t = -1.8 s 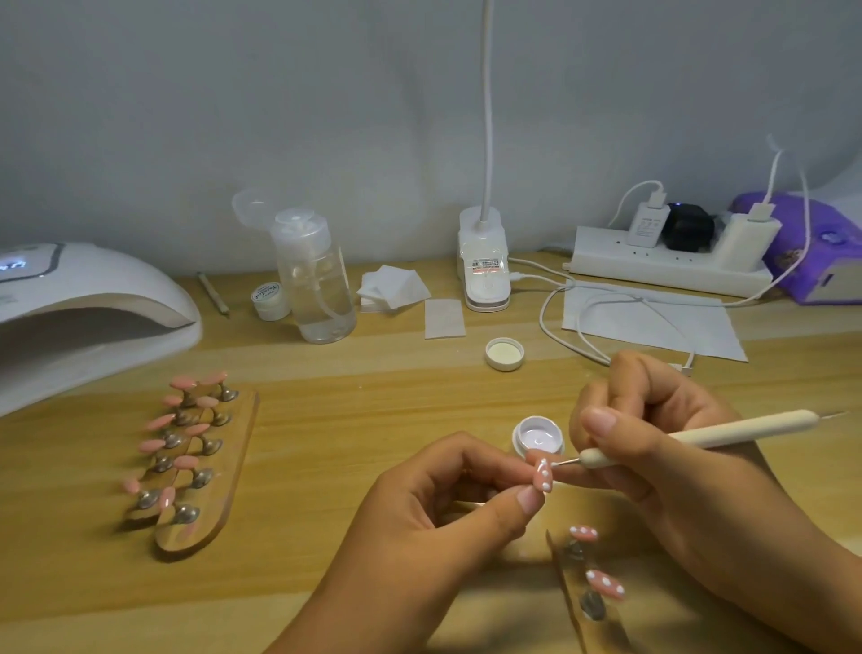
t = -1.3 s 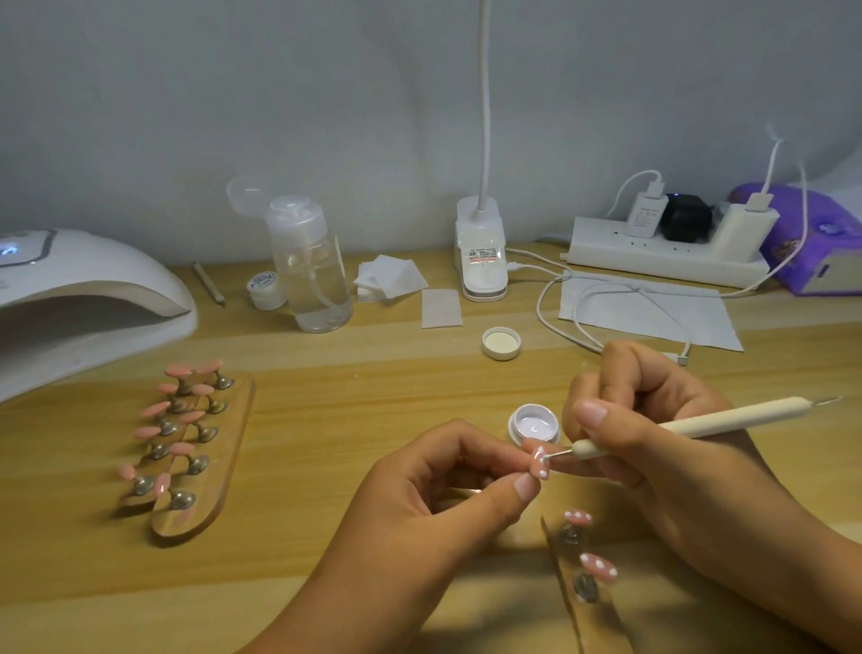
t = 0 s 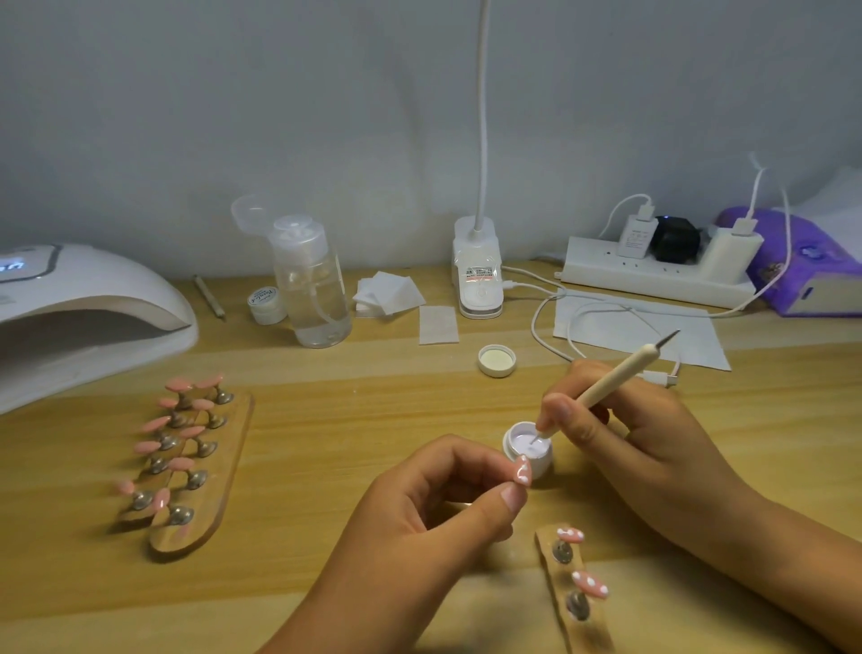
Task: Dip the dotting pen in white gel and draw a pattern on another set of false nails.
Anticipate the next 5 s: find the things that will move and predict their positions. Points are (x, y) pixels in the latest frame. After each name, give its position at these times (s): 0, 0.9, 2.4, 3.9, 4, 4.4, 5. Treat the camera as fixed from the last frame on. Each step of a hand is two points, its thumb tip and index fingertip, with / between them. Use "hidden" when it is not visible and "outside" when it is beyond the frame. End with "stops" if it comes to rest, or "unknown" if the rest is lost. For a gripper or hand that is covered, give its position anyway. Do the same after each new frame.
cream dotting pen: (603, 387) (674, 431) (668, 441) (685, 393) (684, 392) (671, 384) (606, 366)
pink false nail with white dots on metal holder: (523, 472) (535, 486) (535, 488) outside outside outside outside
large pink false nail on metal holder: hidden hidden hidden outside outside outside (527, 552)
left hand: (529, 514)/(532, 487) (544, 523)/(541, 502) (541, 520)/(539, 503) outside outside outside unknown
right hand: (549, 394)/(536, 420) (576, 425)/(615, 440) (563, 436)/(604, 446) (591, 354)/(622, 381) (588, 352)/(621, 378) (593, 364)/(582, 358) (541, 406)/(541, 396)

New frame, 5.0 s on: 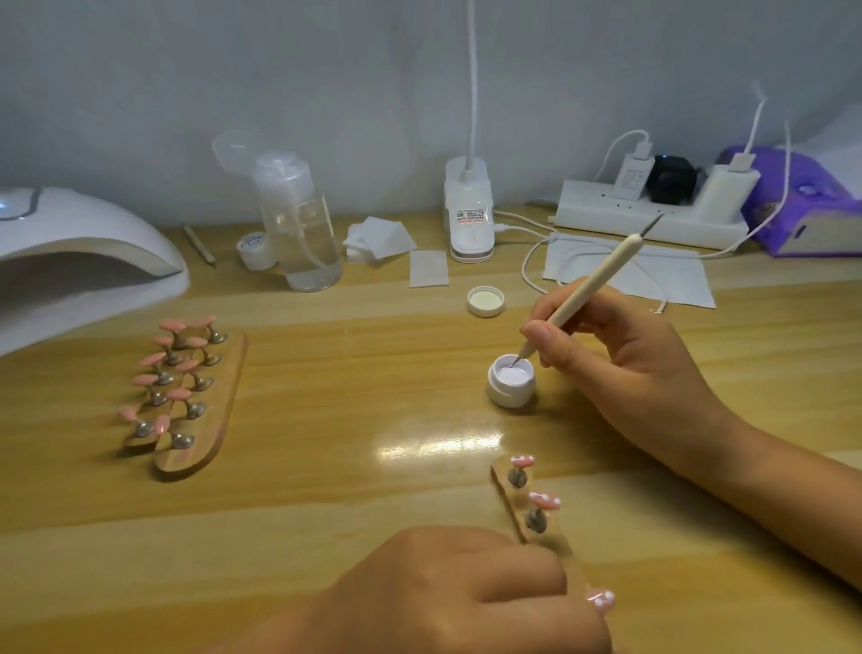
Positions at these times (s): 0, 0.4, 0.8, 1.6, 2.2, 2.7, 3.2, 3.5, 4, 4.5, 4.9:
cream dotting pen: (586, 291) (568, 301) (557, 308) (669, 325) (638, 348) (634, 350) stops
large pink false nail on metal holder: (501, 455) (433, 338) (449, 348) (484, 374) (510, 394) (510, 401) stops
right hand: (522, 332)/(523, 324) (514, 342)/(512, 341) (515, 349)/(507, 348) (586, 307)/(618, 329) (533, 354)/(583, 362) (522, 354)/(580, 363) (520, 363)/(574, 365) (531, 352)/(574, 363) (530, 355)/(573, 366) (537, 352)/(579, 366) (530, 358)/(576, 366)

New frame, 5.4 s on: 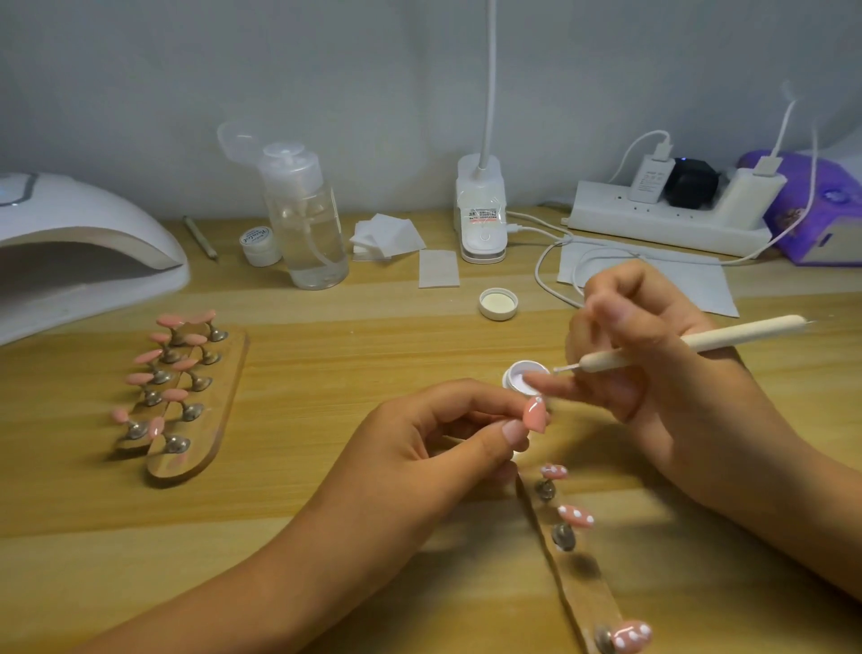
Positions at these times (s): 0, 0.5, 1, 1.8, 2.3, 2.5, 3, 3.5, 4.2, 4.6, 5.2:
cream dotting pen: (687, 344) (626, 294) (593, 314) (681, 339) (680, 361) (674, 365) (672, 369) stops
large pink false nail on metal holder: (535, 414) (507, 400) (513, 395) (531, 409) (532, 417) stops
left hand: (531, 432)/(548, 429) (503, 409)/(518, 419) (508, 418)/(533, 420) (523, 433)/(548, 422) (529, 437)/(545, 429) (530, 439)/(546, 430) stops
right hand: (585, 316)/(601, 324) (548, 334)/(543, 339) (539, 353)/(528, 355) (584, 317)/(599, 325) (553, 367)/(619, 375) (549, 376)/(611, 380) (563, 364)/(606, 381) (559, 367)/(606, 384) (553, 373)/(605, 385) (562, 370)/(606, 384) (562, 370)/(606, 384)

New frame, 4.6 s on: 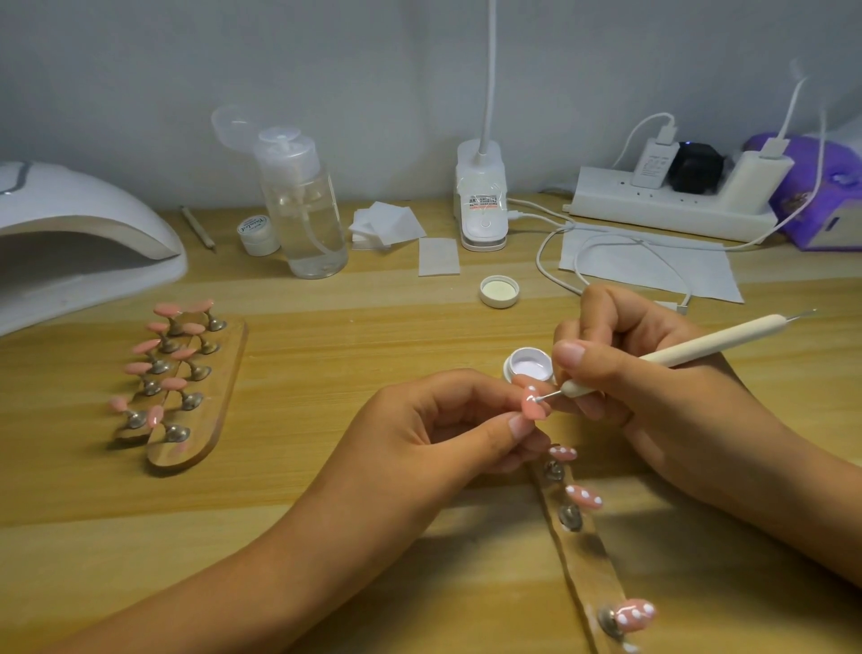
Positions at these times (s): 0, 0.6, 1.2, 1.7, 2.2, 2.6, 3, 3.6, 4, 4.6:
cream dotting pen: (675, 355) (673, 354) (684, 339) (617, 269) (587, 288) (689, 293) (675, 340) (669, 356) (669, 355) (686, 330)
right hand: (564, 354)/(609, 368) (564, 354)/(609, 368) (597, 318)/(605, 344) (547, 323)/(543, 321) (535, 344)/(529, 343) (592, 311)/(624, 303) (573, 336)/(628, 350) (572, 352)/(621, 365) (571, 352)/(623, 366) (601, 299)/(604, 315)

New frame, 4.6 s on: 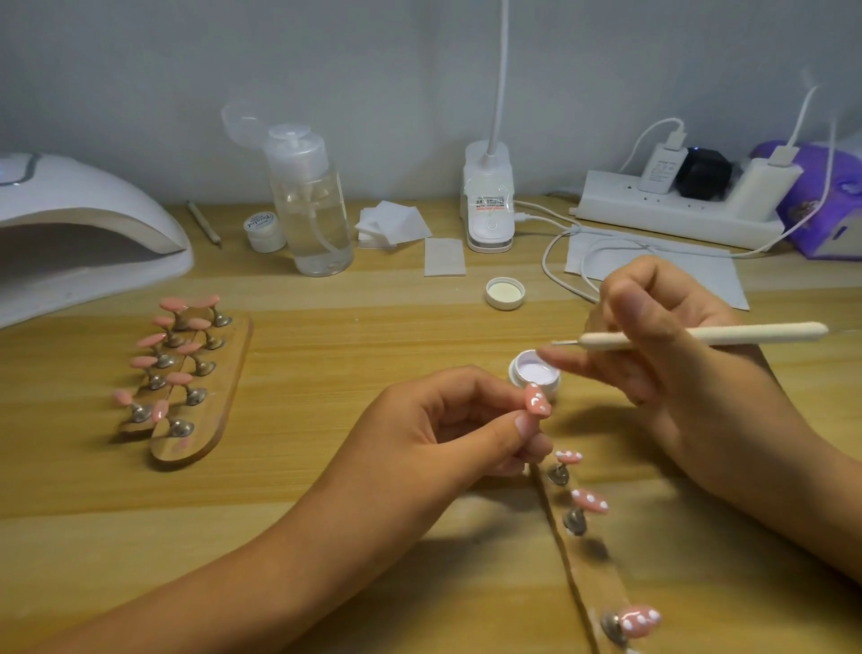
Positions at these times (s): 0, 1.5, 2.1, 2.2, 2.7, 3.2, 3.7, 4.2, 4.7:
cream dotting pen: (698, 336) (671, 282) (675, 344) (674, 348) (669, 355) (671, 355) (671, 355) (690, 323) (624, 305)
right hand: (613, 303)/(614, 319) (583, 295)/(575, 313) (583, 331)/(643, 357) (590, 340)/(640, 358) (592, 343)/(634, 360) (592, 343)/(634, 361) (577, 359)/(635, 362) (619, 276)/(624, 305) (561, 335)/(547, 337)

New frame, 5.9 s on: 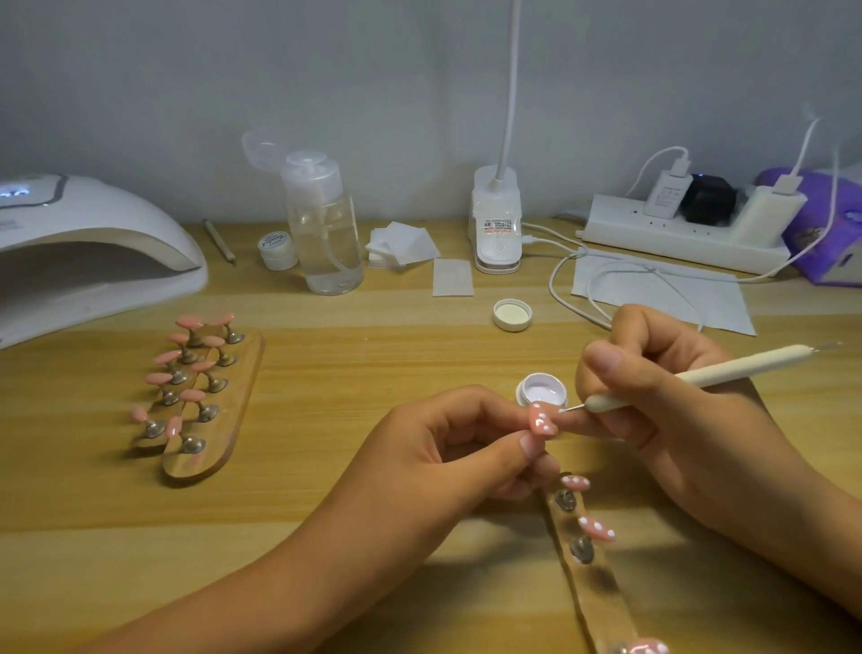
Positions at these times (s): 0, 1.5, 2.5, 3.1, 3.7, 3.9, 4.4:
cream dotting pen: (699, 378) (692, 394) (622, 337) (732, 388) (704, 394) (698, 395) (692, 396)
right hand: (610, 367)/(638, 392) (598, 389)/(627, 402) (556, 360)/(545, 374) (603, 371)/(634, 369) (583, 389)/(618, 403) (587, 391)/(614, 405) (574, 395)/(613, 410)

